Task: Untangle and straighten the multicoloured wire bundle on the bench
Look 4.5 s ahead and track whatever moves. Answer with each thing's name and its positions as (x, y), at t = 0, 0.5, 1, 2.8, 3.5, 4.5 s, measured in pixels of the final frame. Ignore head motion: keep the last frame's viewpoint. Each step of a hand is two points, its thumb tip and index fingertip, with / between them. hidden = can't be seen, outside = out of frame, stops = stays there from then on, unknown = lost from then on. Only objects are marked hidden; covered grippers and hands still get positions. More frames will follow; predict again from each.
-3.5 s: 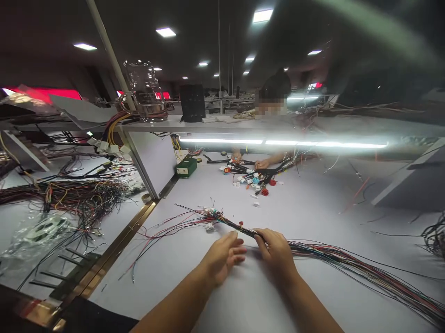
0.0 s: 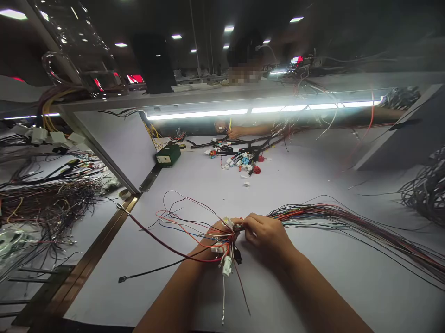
multicoloured wire bundle: (282, 215) (281, 215) (281, 216) (282, 229) (274, 229) (276, 233)
left hand: (239, 236)/(240, 225) (240, 242)/(239, 239) (238, 229)/(235, 217) (227, 223)/(225, 227) (225, 220)/(224, 215) (223, 234)/(230, 220)
right hand: (250, 225)/(247, 229) (249, 225)/(244, 228) (251, 224)/(246, 227) (242, 233)/(236, 234) (240, 245)/(225, 243) (237, 246)/(219, 246)

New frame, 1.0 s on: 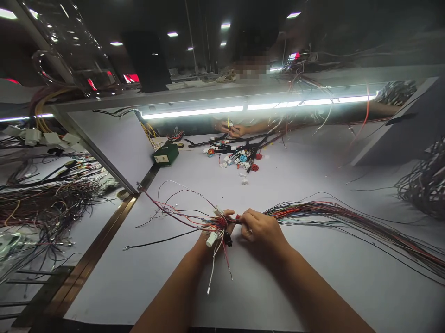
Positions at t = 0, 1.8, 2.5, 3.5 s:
multicoloured wire bundle: (278, 213) (279, 225) (271, 226) (273, 230)
left hand: (235, 226)/(233, 215) (225, 220)/(223, 225) (223, 218)/(222, 213) (221, 232)/(227, 218)
right hand: (249, 221)/(244, 224) (239, 231)/(233, 232) (238, 243)/(223, 241) (235, 244)/(217, 243)

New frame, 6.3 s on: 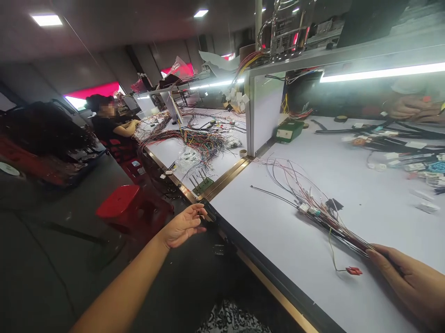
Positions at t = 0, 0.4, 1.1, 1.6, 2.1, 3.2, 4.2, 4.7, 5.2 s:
multicoloured wire bundle: hidden hidden hidden (363, 248) outside (440, 271) outside outside outside
left hand: (200, 221)/(203, 207) (202, 227)/(214, 217) (210, 217)/(219, 213) (205, 208)/(210, 204) (205, 209)/(210, 204) (318, 224)/(350, 213) (314, 196)/(324, 196) (322, 210)/(357, 205) (315, 204)/(348, 206)

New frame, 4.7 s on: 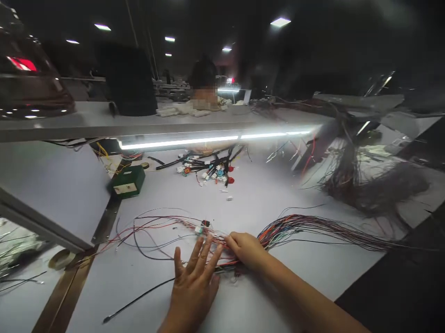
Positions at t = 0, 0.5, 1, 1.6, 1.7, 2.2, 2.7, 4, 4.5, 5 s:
multicoloured wire bundle: (268, 238) (273, 245) (261, 219) (246, 229) (246, 231) (256, 224) (257, 225) (277, 220) stops
thick black wires: hidden hidden hidden hidden hidden hidden hidden hidden (282, 292) outside
left hand: (211, 273)/(223, 250) (203, 268)/(219, 251) (197, 243)/(197, 226) (199, 272)/(201, 255) (195, 265)/(195, 245) (218, 264)/(227, 248) (215, 247)/(216, 246) (179, 228)/(197, 235) (243, 254)/(244, 252) unknown
right hand: (225, 238)/(231, 248) (235, 275)/(229, 262) (307, 211)/(301, 203) (260, 230)/(250, 220) (256, 224)/(248, 220) (266, 229)/(256, 230) (261, 201)/(253, 198) unknown

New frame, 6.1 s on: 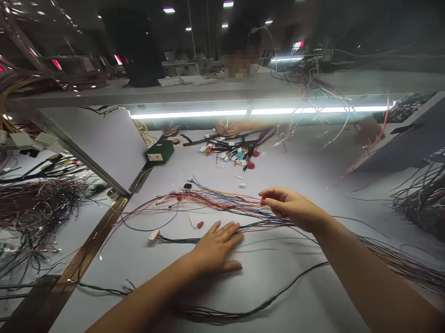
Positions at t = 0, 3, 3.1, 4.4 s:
multicoloured wire bundle: (282, 216) (292, 216) stops
thick black wires: (229, 316) (229, 316) (229, 316) (300, 304)
thick red wires: hidden (216, 301) (224, 301) (310, 275)
left hand: (241, 267)/(245, 238) (126, 244)/(109, 223) (179, 242)/(176, 223) (298, 272)/(296, 280)
right hand: (268, 201)/(263, 197) (326, 302)/(307, 291) (327, 297)/(309, 288) (325, 262)/(314, 254)

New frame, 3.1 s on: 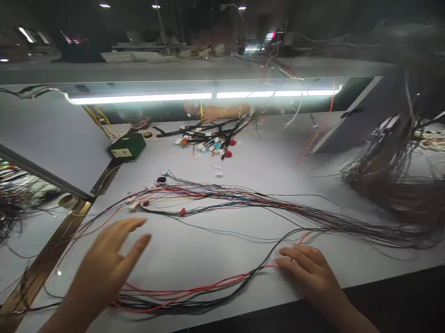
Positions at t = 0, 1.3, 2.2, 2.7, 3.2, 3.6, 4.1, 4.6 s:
multicoloured wire bundle: (264, 202) (264, 202) (253, 189) (244, 193) (234, 197) (234, 197) (244, 202) (243, 207)
thick black wires: (195, 306) (271, 275) (276, 260) (235, 286) (201, 307) (189, 325) (253, 288) (253, 288)
thick red wires: (202, 289) (270, 249) (285, 278) (284, 278) (209, 298) (193, 315) (293, 243) (293, 243)
left hand: (149, 242)/(146, 222) (269, 248)/(268, 255) (271, 277)/(276, 281) (284, 295)/(288, 276) (139, 320)/(148, 271) (91, 322)/(94, 290) (195, 215)/(193, 197) (174, 205)/(172, 190)
right hand: (293, 264)/(279, 260) (291, 235)/(283, 230) (329, 204)/(312, 197) unknown

